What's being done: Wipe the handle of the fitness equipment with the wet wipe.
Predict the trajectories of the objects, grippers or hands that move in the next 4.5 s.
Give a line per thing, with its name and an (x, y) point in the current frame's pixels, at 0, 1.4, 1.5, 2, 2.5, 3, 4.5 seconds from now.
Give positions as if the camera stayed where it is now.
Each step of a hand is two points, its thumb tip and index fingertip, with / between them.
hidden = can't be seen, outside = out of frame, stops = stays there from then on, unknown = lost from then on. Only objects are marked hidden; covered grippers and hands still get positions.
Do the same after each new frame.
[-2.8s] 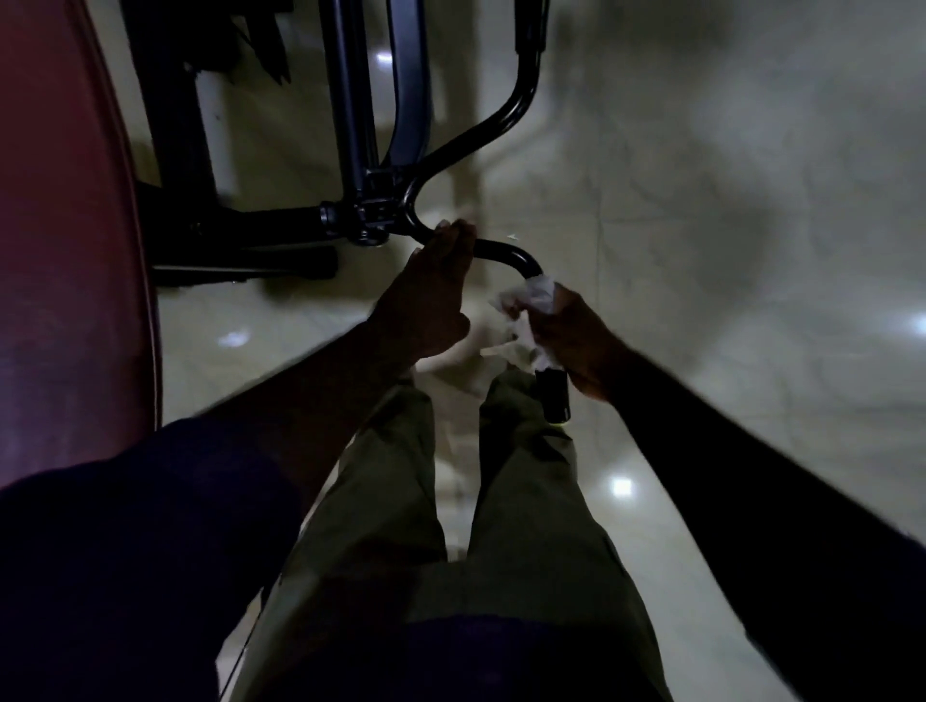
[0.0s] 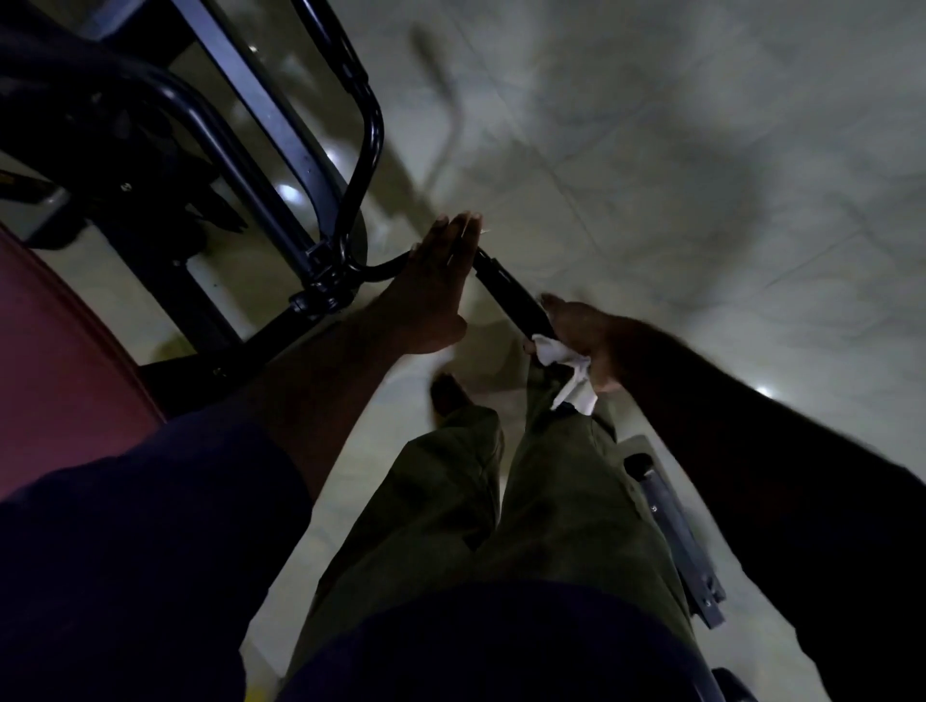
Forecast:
white wet wipe: (567, 375) (538, 298) (548, 302) (517, 333) (483, 240) (467, 244) (349, 211)
left hand: (444, 322)/(469, 225) (447, 325)/(471, 225) (449, 325)/(471, 226) (434, 310)/(429, 215) (425, 314)/(362, 287) (449, 305)/(418, 313) (373, 260)/(396, 267)
right hand: (545, 306)/(541, 313) (538, 301)/(531, 309) (546, 312)/(539, 316) (503, 286)/(492, 305) (457, 270)/(486, 275) (446, 261)/(458, 250) (349, 207)/(348, 190)

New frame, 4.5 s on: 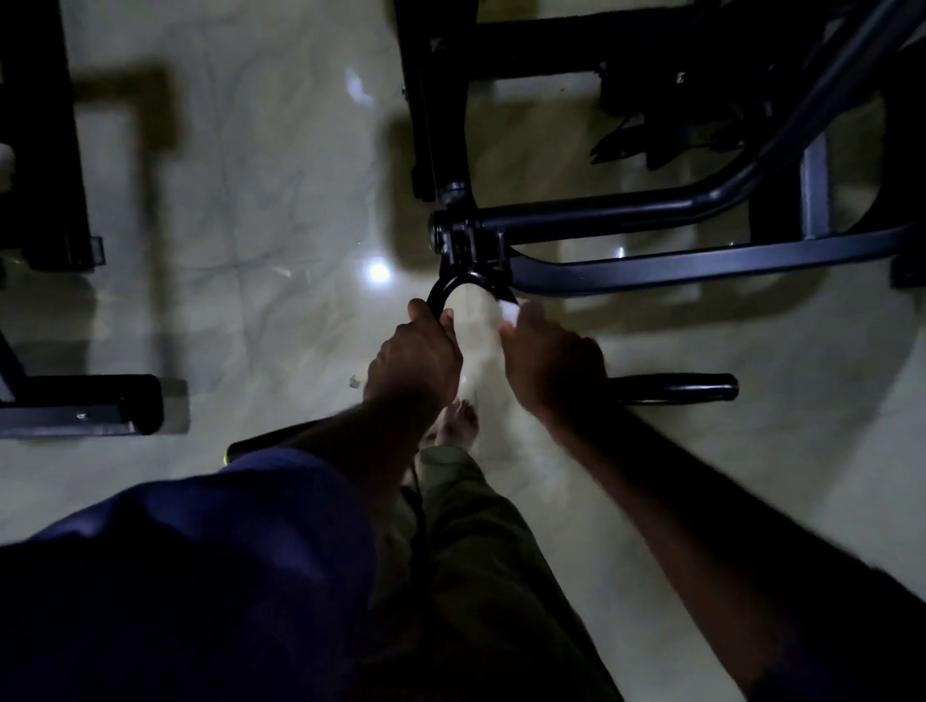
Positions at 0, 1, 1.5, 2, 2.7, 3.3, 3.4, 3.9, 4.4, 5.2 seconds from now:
white wet wipe: (509, 311) (581, 405) (564, 370) (628, 388) (650, 418) (718, 400) (740, 375) (685, 393) (690, 389) (717, 389)
left hand: (447, 310)/(428, 329) (449, 308)/(421, 320) (505, 327)/(476, 296) (580, 298)/(569, 307) (568, 293)/(562, 301) (566, 288)/(561, 295) (566, 289)/(562, 294) (570, 292)/(561, 296) (575, 295)/(566, 303) (572, 298)/(563, 306)
right hand: (509, 318)/(531, 319) (584, 425)/(590, 372) (602, 386)/(590, 376) (624, 387)/(629, 349) (625, 417)/(628, 401) (757, 411)/(759, 374) (761, 405)/(768, 373) (680, 410)/(698, 352) (692, 399)/(696, 366) (772, 402)/(740, 405)

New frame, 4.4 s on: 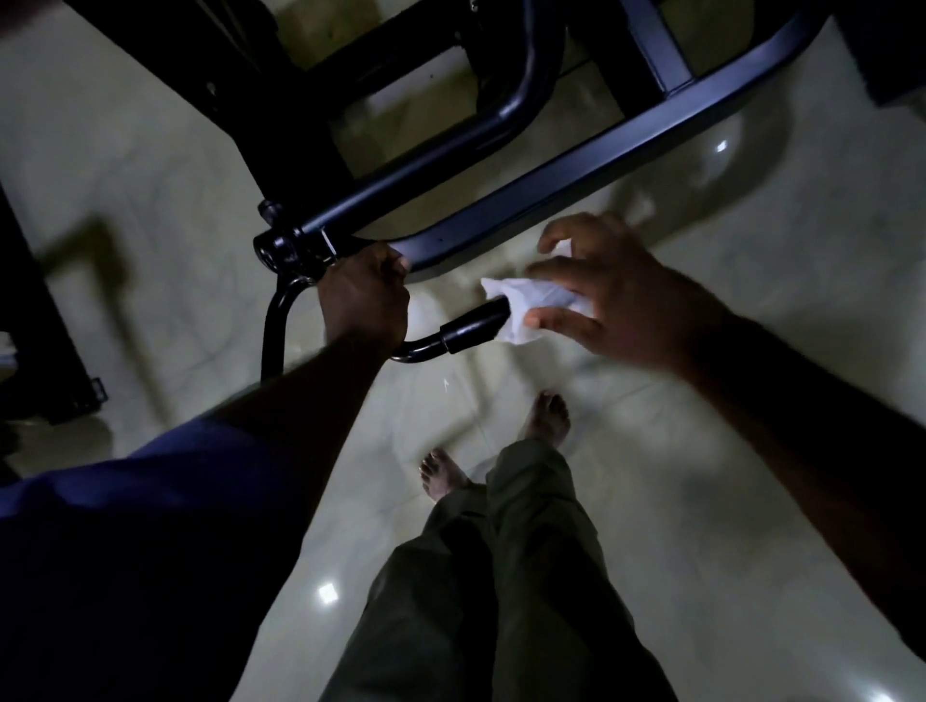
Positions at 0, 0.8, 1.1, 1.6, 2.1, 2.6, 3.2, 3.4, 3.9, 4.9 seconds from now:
white wet wipe: (535, 302) (568, 291) (564, 280) (568, 290) (454, 346) (493, 324) (512, 296) (546, 246) (598, 333) hidden
left hand: (401, 257)/(404, 268) (404, 261)/(406, 273) (402, 255)/(405, 264) (405, 257)/(406, 264) (401, 261)/(406, 273) (393, 258)/(403, 270) (398, 254)/(402, 265) (396, 252)/(400, 265) (387, 275)/(403, 269) outside
right hand: (533, 312)/(539, 277) (628, 281)/(600, 299) (586, 278)/(582, 262) (589, 282)/(558, 260) (534, 312)/(475, 304) (470, 275)/(441, 323) (606, 218)/(555, 262) (537, 222)/(540, 254) (526, 257)/(527, 292) unknown

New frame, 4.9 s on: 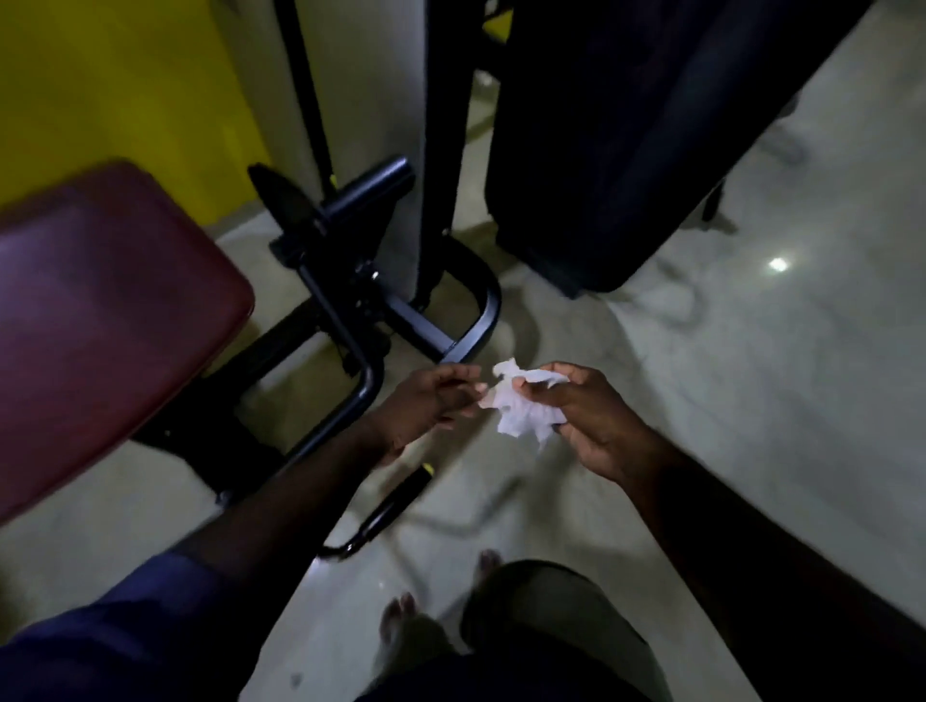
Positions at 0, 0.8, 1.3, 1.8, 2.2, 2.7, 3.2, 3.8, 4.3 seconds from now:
white wet wipe: (525, 401) outside outside outside outside outside outside outside outside
left hand: (492, 395)/(494, 378) (923, 259)/(920, 232) outside outside outside outside outside outside outside
right hand: (522, 382)/(517, 383) outside outside outside outside outside outside outside outside

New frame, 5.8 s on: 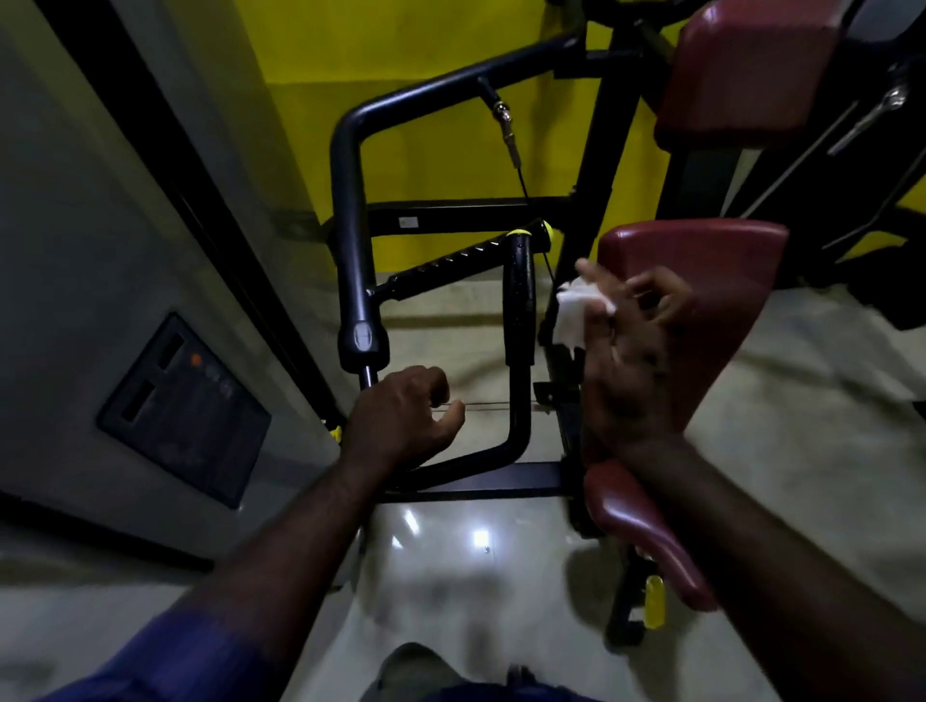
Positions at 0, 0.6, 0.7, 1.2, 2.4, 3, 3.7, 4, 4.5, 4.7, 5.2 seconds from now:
white wet wipe: (579, 308) (516, 319) (517, 273) (512, 367) hidden (507, 350) (509, 355) (510, 357) hidden hidden hidden
left hand: (462, 400)/(440, 402) (462, 396)/(437, 406) (463, 396)/(436, 406) (459, 391)/(434, 403) (459, 392)/(433, 404) (462, 397)/(433, 406) (470, 401)/(436, 409) (464, 399)/(434, 406) (467, 401)/(435, 408) (464, 400)/(431, 409) (436, 392)/(433, 401)
right hand: (598, 285)/(591, 258) (494, 301)/(505, 306) (490, 266)/(510, 269) (487, 352)/(506, 358) (463, 233)/(492, 254) (512, 287)/(495, 326) (500, 179)/(486, 232) (529, 303)/(488, 355) (465, 226)/(491, 236) (503, 192)/(486, 241) (476, 359)/(503, 384)

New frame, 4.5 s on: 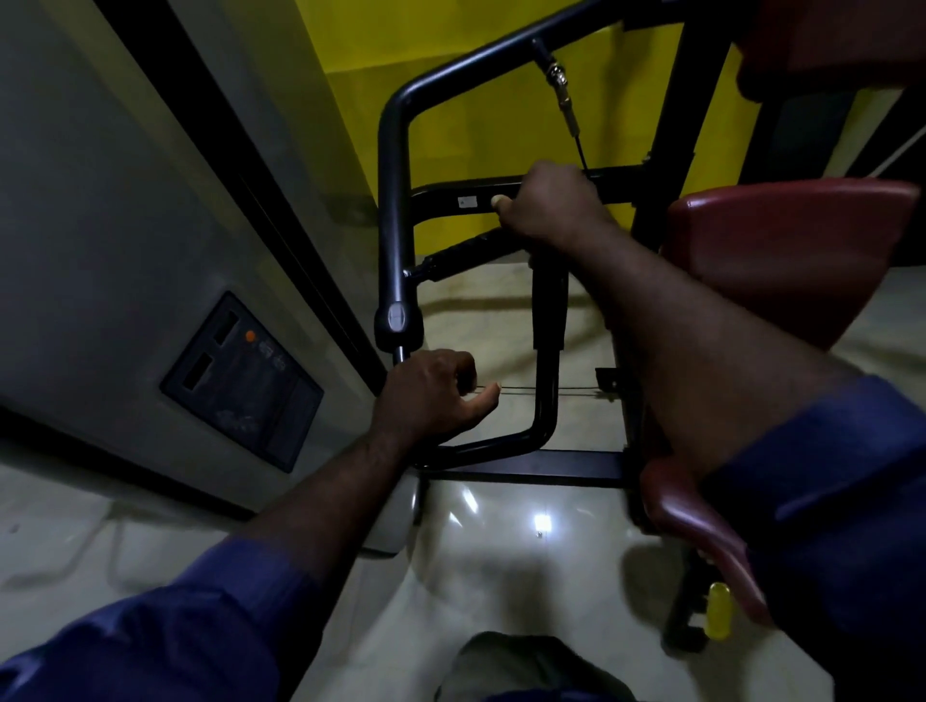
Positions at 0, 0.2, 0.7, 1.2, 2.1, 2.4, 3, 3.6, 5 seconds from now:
white wet wipe: hidden hidden hidden (560, 376) (439, 230) (457, 258) (420, 275) (432, 264) hidden
left hand: (497, 384)/(466, 390) (495, 383)/(463, 391) (464, 373)/(464, 383) (465, 377)/(463, 380) (440, 331)/(401, 298) (398, 295)/(381, 286) (398, 297)/(380, 283) (399, 293)/(381, 282) (409, 303)/(398, 293)
right hand: (500, 201)/(528, 211) (538, 162)/(519, 216) (505, 341)/(532, 368) (509, 351)/(568, 350) (430, 219)/(426, 186) (447, 254)/(433, 237) (419, 281)/(435, 273) (437, 279)/(459, 284) (466, 290)/(461, 301)

